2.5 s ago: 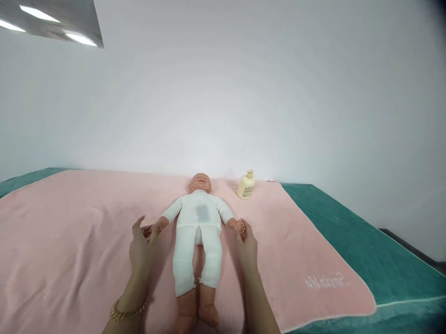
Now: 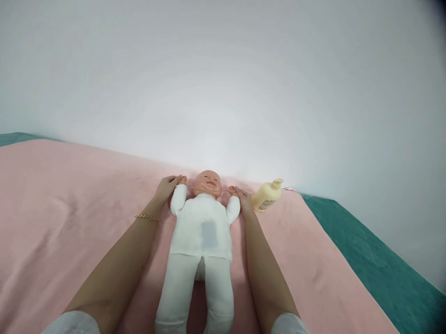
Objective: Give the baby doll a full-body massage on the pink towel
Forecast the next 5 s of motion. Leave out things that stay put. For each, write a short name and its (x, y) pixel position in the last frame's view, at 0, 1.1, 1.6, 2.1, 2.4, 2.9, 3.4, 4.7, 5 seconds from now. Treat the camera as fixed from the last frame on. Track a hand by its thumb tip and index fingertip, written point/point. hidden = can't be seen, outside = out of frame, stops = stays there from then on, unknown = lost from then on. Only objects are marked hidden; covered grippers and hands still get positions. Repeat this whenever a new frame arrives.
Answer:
left hand: (183, 177)/(182, 184) (136, 237)/(126, 223) (147, 272)/(145, 255) (139, 261)/(132, 239) (134, 234)/(127, 220) (151, 186)/(154, 185) (179, 180)/(179, 188) (151, 202)/(128, 187) (142, 224)/(128, 209)
right hand: (217, 186)/(217, 183) (269, 252)/(275, 242) (243, 271)/(246, 260) (252, 266)/(252, 256) (270, 238)/(264, 225) unknown

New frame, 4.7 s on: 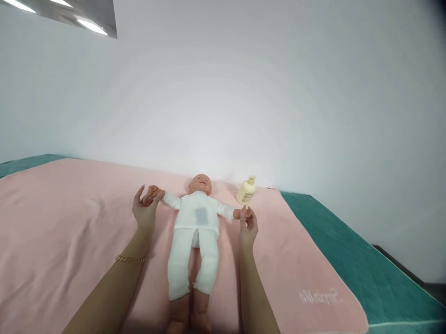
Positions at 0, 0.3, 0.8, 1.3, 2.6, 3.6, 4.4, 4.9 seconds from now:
left hand: (161, 194)/(144, 186) (156, 208)/(145, 200) (156, 233)/(156, 228) (154, 231)/(148, 220) (178, 182)/(178, 187) (165, 191)/(156, 183) (151, 221)/(141, 212) (140, 204)/(141, 202)
right hand: (242, 213)/(248, 208) (236, 231)/(243, 224) (233, 240)/(235, 237) (236, 236)/(240, 229) (217, 187)/(217, 187) (236, 195)/(238, 192) (241, 227)/(244, 226) (247, 211)/(247, 216)

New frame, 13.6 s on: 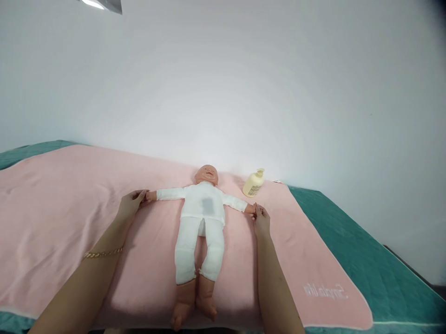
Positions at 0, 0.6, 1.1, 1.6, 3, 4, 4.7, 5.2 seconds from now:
left hand: (147, 191)/(148, 192) (148, 191)/(149, 192) (144, 188)/(147, 190) (137, 191)/(109, 184) (181, 313)/(167, 285) (158, 306)/(151, 284) (184, 254)/(176, 236) (196, 225)/(191, 210)
right hand: (255, 204)/(254, 208) (255, 204)/(254, 205) (256, 203)/(255, 206) (258, 208)/(254, 208) (256, 208)/(254, 208) (255, 206)/(258, 204) (235, 209)/(238, 201) (215, 215)/(210, 207)

